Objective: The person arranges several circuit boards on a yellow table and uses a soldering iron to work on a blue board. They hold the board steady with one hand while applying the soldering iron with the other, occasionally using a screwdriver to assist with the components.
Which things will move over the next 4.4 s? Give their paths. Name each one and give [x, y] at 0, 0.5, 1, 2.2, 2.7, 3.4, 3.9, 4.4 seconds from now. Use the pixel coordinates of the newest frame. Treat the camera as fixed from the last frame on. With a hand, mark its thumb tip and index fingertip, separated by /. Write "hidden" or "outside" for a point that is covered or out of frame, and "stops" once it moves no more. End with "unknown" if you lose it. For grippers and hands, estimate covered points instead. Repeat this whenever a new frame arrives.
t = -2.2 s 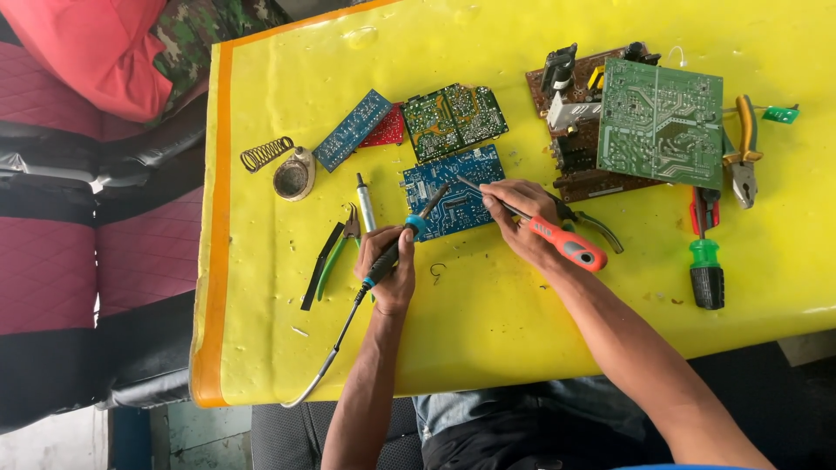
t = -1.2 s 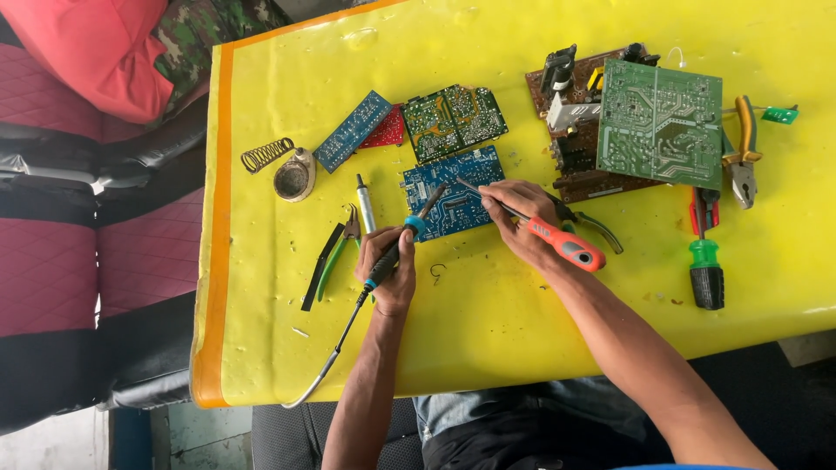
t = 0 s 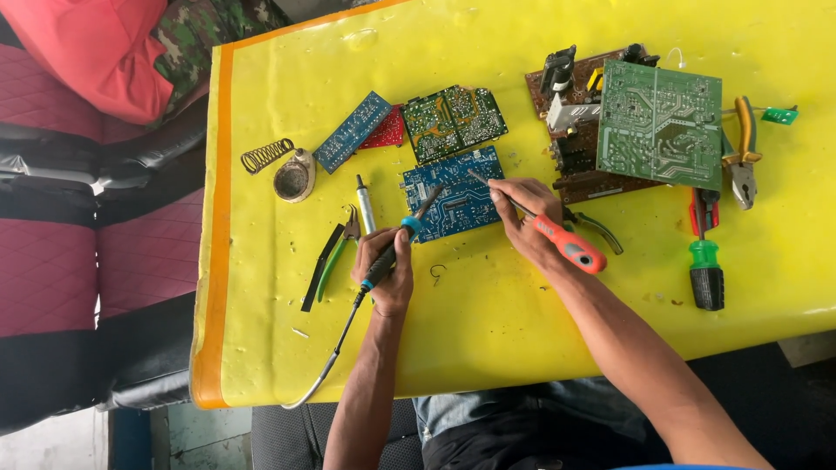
blue and black soldering iron: [396, 243] [393, 243] [391, 242] [393, 245] [386, 243] [377, 248] stops
left hand: [400, 232]/[396, 233] [398, 232]/[393, 231] [396, 230]/[390, 230] [395, 235]/[393, 235] [386, 231]/[384, 234] [373, 237]/[376, 244] stops

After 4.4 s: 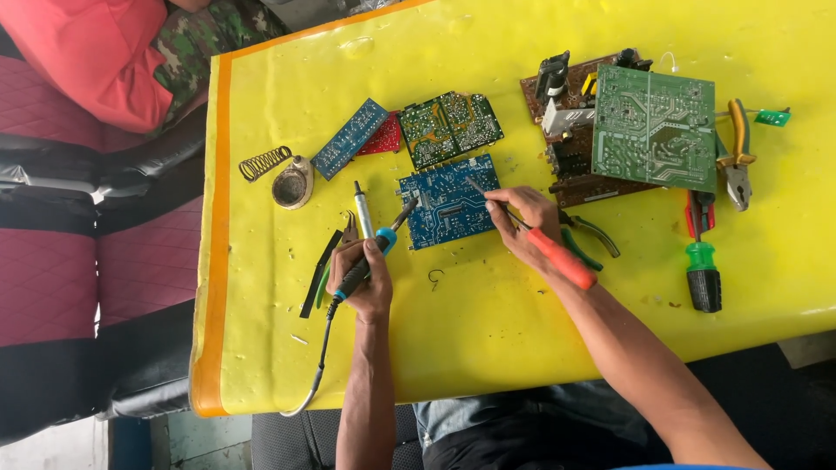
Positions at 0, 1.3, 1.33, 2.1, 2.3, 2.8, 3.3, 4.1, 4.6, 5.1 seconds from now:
blue and black soldering iron: [371, 255] [381, 252] [381, 252] [391, 254] [388, 253] [390, 252] [395, 253] [393, 251] stops
orange-red handled screwdriver: [533, 235] [520, 241] [526, 237] [547, 219] [547, 220] [547, 227] [536, 229] stops
left hand: [368, 243]/[371, 249] [380, 239]/[381, 243] [380, 239]/[381, 243] [387, 242]/[388, 244] [386, 241]/[386, 242] [387, 242]/[388, 245] [392, 241]/[393, 243] [393, 240]/[392, 241] stops

